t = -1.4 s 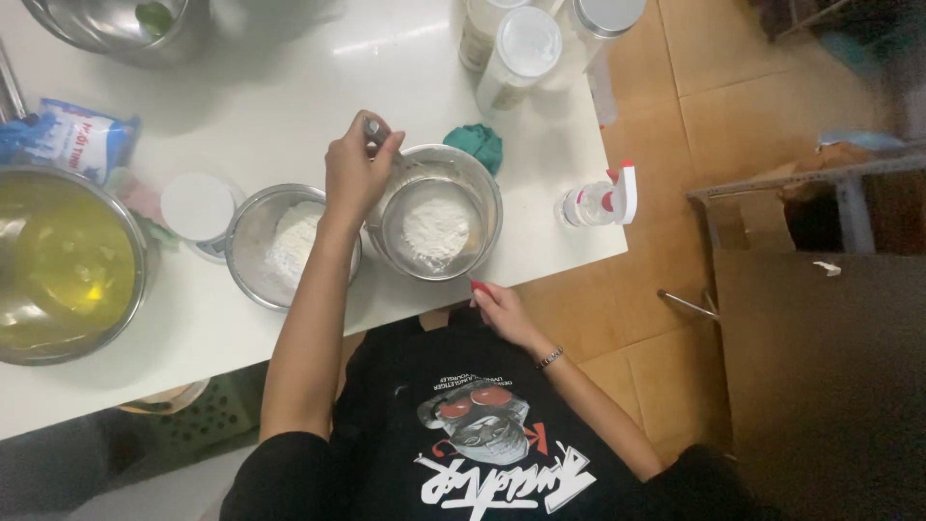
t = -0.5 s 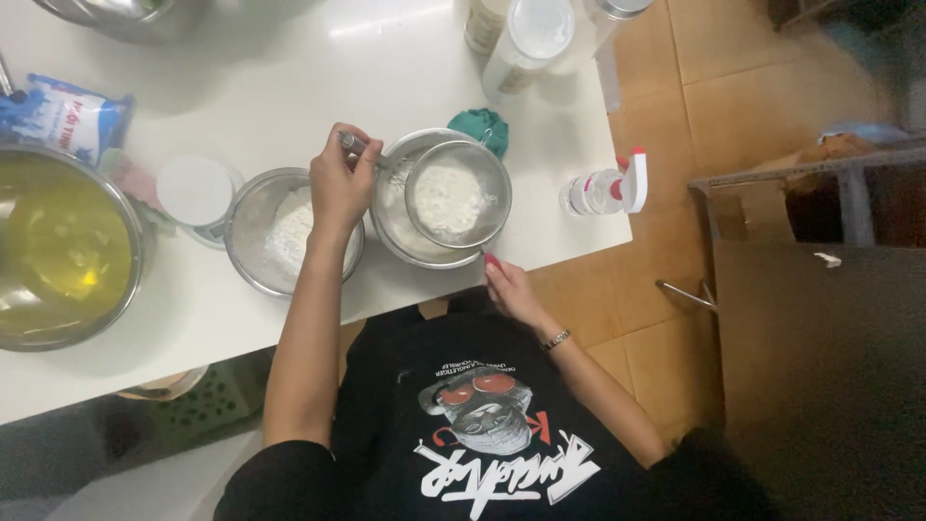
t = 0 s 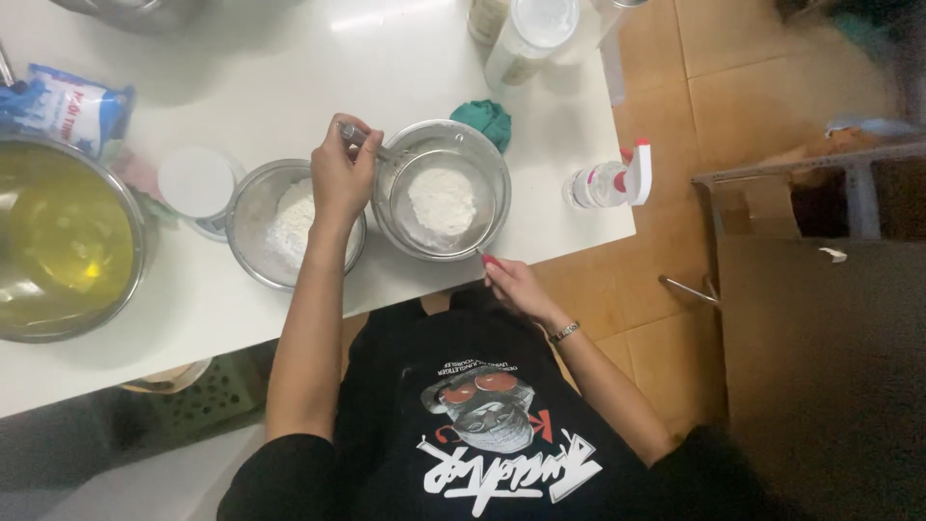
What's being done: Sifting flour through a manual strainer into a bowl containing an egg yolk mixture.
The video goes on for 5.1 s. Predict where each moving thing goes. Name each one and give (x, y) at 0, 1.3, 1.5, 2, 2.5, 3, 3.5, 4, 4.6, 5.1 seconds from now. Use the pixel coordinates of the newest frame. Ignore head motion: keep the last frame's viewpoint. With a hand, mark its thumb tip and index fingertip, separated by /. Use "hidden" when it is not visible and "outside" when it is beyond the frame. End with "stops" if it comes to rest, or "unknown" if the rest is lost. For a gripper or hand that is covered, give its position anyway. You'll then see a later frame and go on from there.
mesh strainer with red handle: (441, 203) (460, 182) (458, 186) (438, 202) (433, 204) (453, 186) (434, 206) (437, 200) (433, 210) (441, 191)

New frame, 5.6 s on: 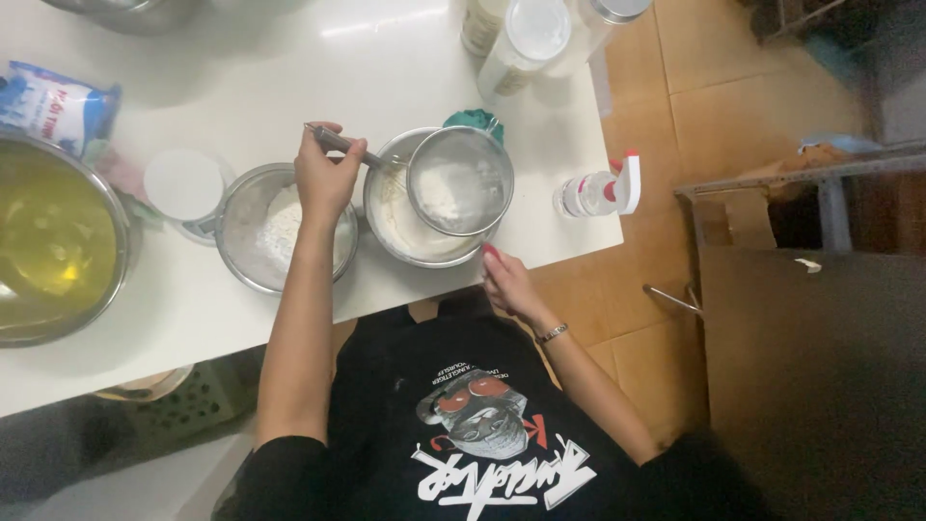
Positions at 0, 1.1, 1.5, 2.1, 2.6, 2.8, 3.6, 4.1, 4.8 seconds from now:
mesh strainer with red handle: (459, 182) (468, 183) (433, 203) (436, 199) (446, 195) (458, 193) (456, 185) stops
steel flour bowl: (285, 229) (285, 229) (287, 230) (251, 218) (371, 178) (412, 175) (407, 164) (360, 174) (331, 174)
left hand: (363, 141)/(340, 131) (253, 227)/(210, 217) (260, 288)/(266, 278) (233, 312)/(223, 291) (390, 267)/(380, 254) (422, 262)/(418, 245) (421, 262)/(419, 245) (363, 263)/(348, 251) (329, 266)/(310, 257)

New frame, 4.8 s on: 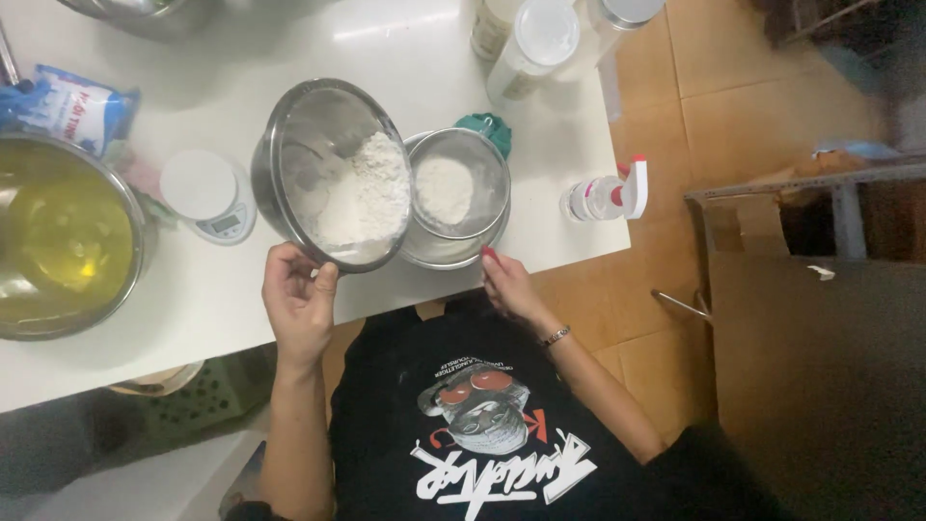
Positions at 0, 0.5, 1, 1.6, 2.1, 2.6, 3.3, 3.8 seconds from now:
mesh strainer with red handle: (456, 184) (445, 193) (444, 199) (448, 196) (440, 209) (448, 191) (459, 181) (457, 183)

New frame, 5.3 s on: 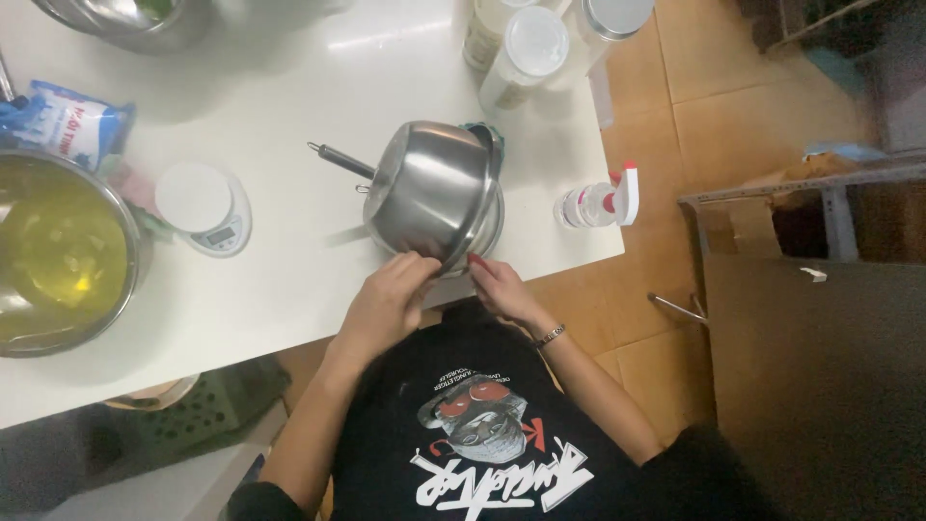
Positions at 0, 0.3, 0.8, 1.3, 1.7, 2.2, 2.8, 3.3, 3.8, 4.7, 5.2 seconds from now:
mesh strainer with red handle: (473, 259) (473, 253) (473, 254) (474, 260) (462, 231) (446, 195) (414, 155) (409, 157) (457, 200) (428, 164) (423, 158)
steel flour bowl: (431, 194) (435, 187) (432, 189) (437, 195) (442, 199) (373, 180) (458, 217) (458, 230) (360, 175) (461, 242) (443, 242)
left hand: (428, 282)/(435, 262) (426, 282)/(437, 260) (424, 279)/(430, 259) (422, 281)/(430, 263) (416, 290)/(433, 270) (376, 270)/(370, 261) (433, 322)/(441, 306) (424, 318)/(435, 306) (334, 265)/(324, 250) (430, 330)/(438, 322) (417, 323)/(422, 316)
right hand: (473, 263)/(476, 283) (472, 261)/(474, 282) (474, 259)/(476, 279) (472, 261)/(472, 279) (472, 263)/(472, 280) (474, 261)/(475, 280) (475, 286)/(476, 281) (470, 290)/(483, 298) (475, 258)/(476, 279) (473, 288)/(473, 269) (472, 287)/(474, 274)

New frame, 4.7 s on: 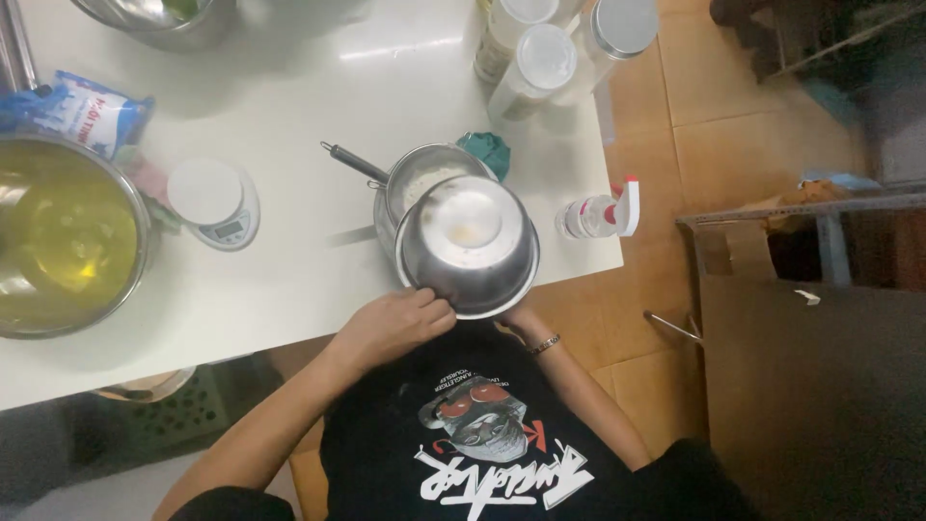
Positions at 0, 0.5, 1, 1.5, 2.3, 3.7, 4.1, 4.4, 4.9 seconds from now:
mesh strainer with red handle: (434, 174) (429, 167) (431, 159) (472, 238) (460, 205) (446, 206) (454, 204) stops
steel flour bowl: (467, 246) (451, 245) (447, 232) (415, 194) (263, 117) (277, 85) stops
left hand: (432, 333)/(440, 325) (420, 326)/(424, 319) (423, 327)/(428, 316) (393, 306)/(404, 290) (213, 191)/(244, 162) (448, 259)/(462, 280) stops
right hand: (473, 297)/(474, 278) (472, 295)/(475, 282) (473, 294)/(472, 277) (478, 279)/(479, 284) (490, 277)/(490, 292) (521, 182)/(521, 156) (527, 182)/(519, 154) (524, 186)/(519, 159) (528, 186)/(512, 160)

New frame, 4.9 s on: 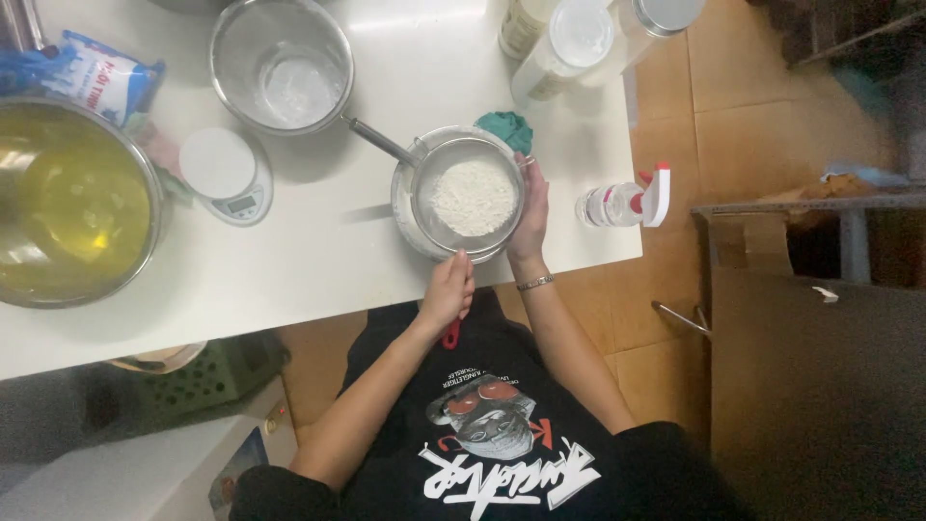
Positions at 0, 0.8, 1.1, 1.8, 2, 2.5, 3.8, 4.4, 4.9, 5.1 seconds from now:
mesh strainer with red handle: (467, 194) (470, 194) (468, 191) (468, 193) (474, 198) (469, 194) (507, 181) (498, 173) stops
left hand: (462, 251)/(468, 276) (462, 250)/(471, 275) (462, 250)/(469, 274) (463, 249)/(467, 273) (465, 250)/(468, 274) (462, 247)/(466, 272) (474, 218)/(465, 241) (466, 211)/(456, 234) (464, 208)/(450, 230) (465, 207)/(450, 229)
right hand: (548, 182)/(532, 153) (557, 184)/(532, 155) (557, 183)/(531, 155) (554, 182)/(528, 160) (552, 180)/(528, 157) (535, 174)/(521, 153) (566, 203)/(565, 182) (557, 209)/(552, 189) (565, 212)/(558, 188) (563, 211)/(560, 189)

